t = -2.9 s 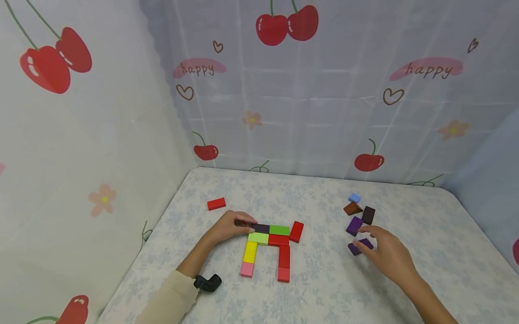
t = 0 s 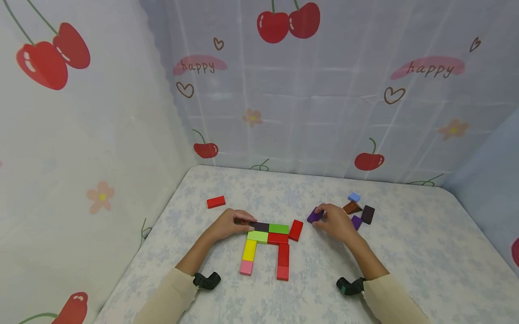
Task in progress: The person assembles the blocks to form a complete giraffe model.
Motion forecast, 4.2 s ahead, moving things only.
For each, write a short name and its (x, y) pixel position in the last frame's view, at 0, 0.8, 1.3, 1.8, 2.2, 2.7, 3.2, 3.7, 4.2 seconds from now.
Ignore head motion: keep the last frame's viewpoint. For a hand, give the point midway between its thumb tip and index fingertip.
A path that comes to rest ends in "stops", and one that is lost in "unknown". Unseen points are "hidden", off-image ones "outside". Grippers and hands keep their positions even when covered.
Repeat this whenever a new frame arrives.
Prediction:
purple rectangular block: (315, 216) (308, 213) (303, 213) stops
right hand: (317, 219) (311, 214) (307, 213) (304, 214) (304, 215) (304, 215) (303, 216) (306, 212) (331, 209)

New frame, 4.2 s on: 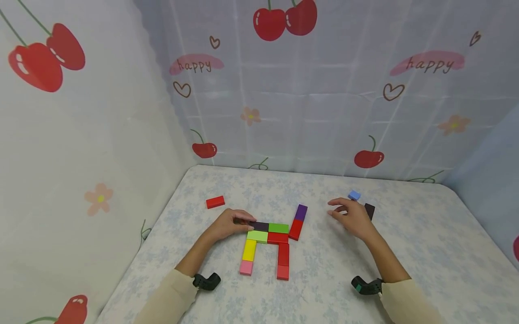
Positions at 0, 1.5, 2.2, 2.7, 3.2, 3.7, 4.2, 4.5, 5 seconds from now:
purple rectangular block: hidden (354, 223) (351, 223) (342, 221) (327, 216) (318, 205) (315, 199) stops
right hand: (331, 208) (354, 225) (352, 224) (344, 222) (329, 218) (319, 207) (315, 201) (315, 200) (319, 193)

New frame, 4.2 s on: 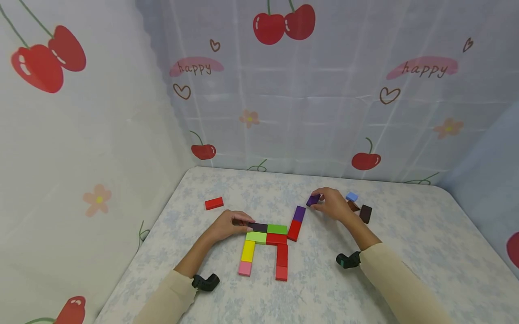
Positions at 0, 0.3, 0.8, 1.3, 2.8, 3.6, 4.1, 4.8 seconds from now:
right hand: (313, 202) (313, 201) (317, 194) (312, 196) (316, 196) (358, 198) (372, 209) (369, 214)

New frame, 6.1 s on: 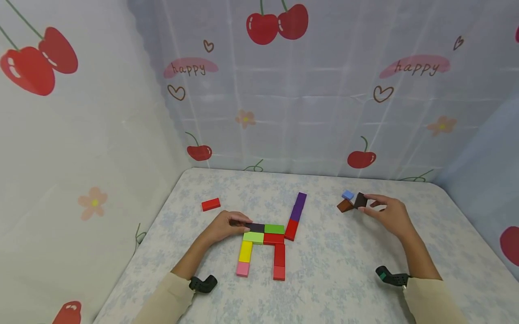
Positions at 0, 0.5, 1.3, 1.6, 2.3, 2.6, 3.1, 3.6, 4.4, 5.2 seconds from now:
dark brown rectangular block: (360, 201) (347, 197) (310, 188) (306, 185) stops
right hand: (365, 202) (352, 200) (313, 189) (308, 185) (308, 186) (309, 187) (309, 186) (307, 187) (320, 183) (349, 194)

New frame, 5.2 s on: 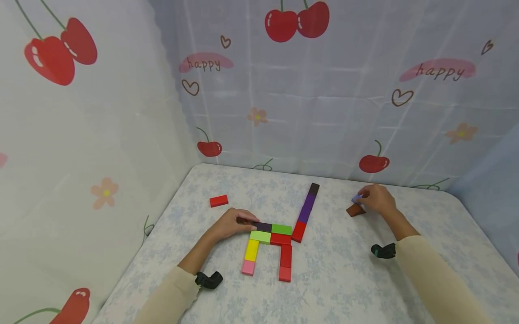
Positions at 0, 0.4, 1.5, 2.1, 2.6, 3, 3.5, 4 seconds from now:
small light blue block: (357, 198) (354, 194) (329, 186) (320, 182) stops
right hand: (360, 198) (357, 194) (334, 185) (325, 181) (322, 181) (322, 181) (325, 179) (338, 185)

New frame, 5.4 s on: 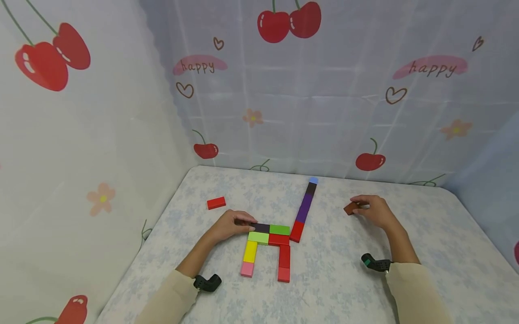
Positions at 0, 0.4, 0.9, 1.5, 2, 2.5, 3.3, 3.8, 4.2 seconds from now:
reddish brown trapezoid block: (352, 208) (349, 208) (349, 206) (348, 203) (347, 202) (342, 195) (328, 185) stops
right hand: (354, 205) (352, 204) (353, 199) (355, 202) (354, 202) (347, 194) (333, 184) stops

